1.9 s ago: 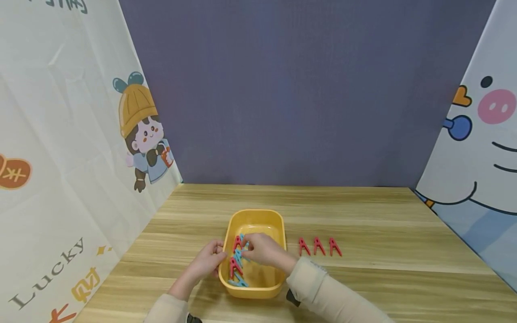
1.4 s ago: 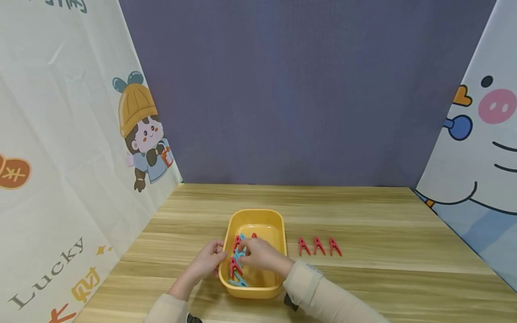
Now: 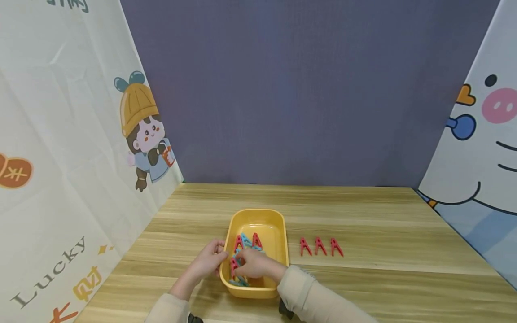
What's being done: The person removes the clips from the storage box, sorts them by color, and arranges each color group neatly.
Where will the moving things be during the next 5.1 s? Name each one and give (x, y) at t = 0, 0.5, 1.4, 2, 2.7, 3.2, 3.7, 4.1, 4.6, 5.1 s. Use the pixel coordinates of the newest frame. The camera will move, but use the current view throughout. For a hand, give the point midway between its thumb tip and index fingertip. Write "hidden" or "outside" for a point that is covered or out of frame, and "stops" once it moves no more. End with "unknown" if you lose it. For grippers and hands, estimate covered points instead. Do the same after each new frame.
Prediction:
red clothespin: (234, 266) (232, 275) (240, 269) (252, 254) (265, 236) (276, 225) (289, 218) (297, 215) (306, 212) (316, 212)
right hand: (235, 272) (232, 280) (239, 263) (250, 251) (261, 233) (274, 221) (288, 213) (296, 210) (306, 208) (318, 205)

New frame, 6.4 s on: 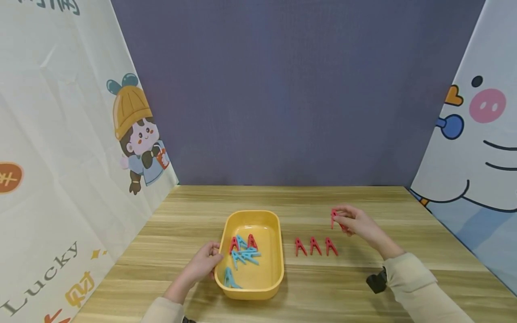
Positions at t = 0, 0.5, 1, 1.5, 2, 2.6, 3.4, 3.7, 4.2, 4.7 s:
red clothespin: (334, 219) (339, 223) (341, 227) (343, 234) (344, 237) (345, 240) (342, 246) stops
right hand: (337, 214) (342, 218) (344, 223) (346, 229) (347, 234) (348, 237) (346, 243) (346, 243) (349, 245) (352, 239)

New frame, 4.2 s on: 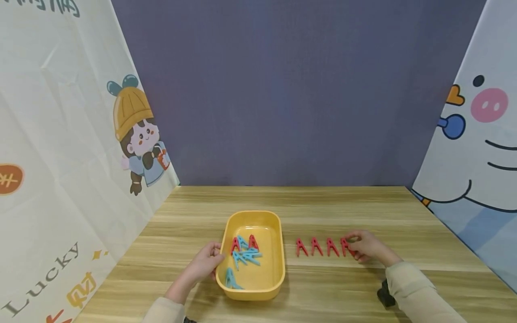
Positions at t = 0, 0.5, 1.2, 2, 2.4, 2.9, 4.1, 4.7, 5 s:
right hand: (350, 245) (353, 239) (347, 221) (329, 201) (316, 194) (298, 192) (260, 211) (251, 224) (248, 226)

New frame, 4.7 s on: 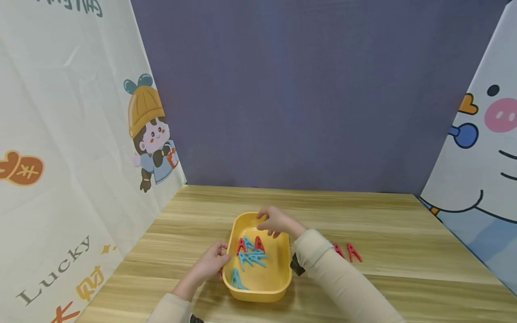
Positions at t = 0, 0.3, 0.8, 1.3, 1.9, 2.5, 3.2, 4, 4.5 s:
red clothespin: (258, 244) (258, 244) (258, 244) (258, 244) (260, 247) (246, 245) (245, 227) (265, 212) (285, 204)
right hand: (258, 224) (255, 227) (253, 231) (256, 237) (253, 246) (247, 243) (244, 225) (265, 209) (286, 199)

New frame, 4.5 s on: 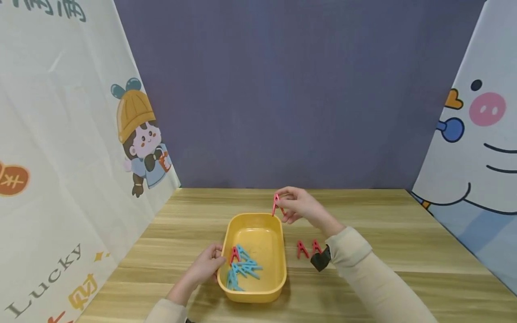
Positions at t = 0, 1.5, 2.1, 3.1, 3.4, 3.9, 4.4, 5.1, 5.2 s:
red clothespin: (277, 204) (331, 195) (347, 200) (360, 214) (362, 222) (364, 229) (364, 236) (361, 244) (360, 245)
right hand: (277, 199) (332, 190) (350, 195) (366, 211) (368, 219) (370, 230) (369, 236) (367, 245) (367, 245)

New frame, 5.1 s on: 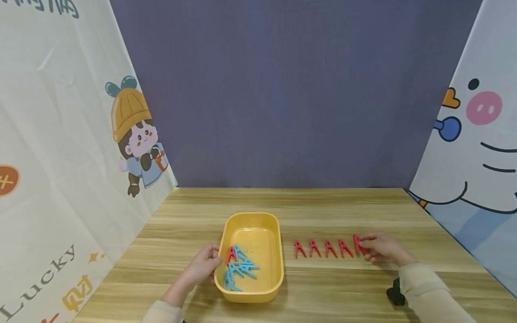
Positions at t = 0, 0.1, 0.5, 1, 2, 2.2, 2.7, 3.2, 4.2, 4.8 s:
right hand: (364, 244) (364, 245) (363, 246) (367, 242) (352, 212) (348, 209) (333, 199) (320, 194) (294, 197) (275, 200)

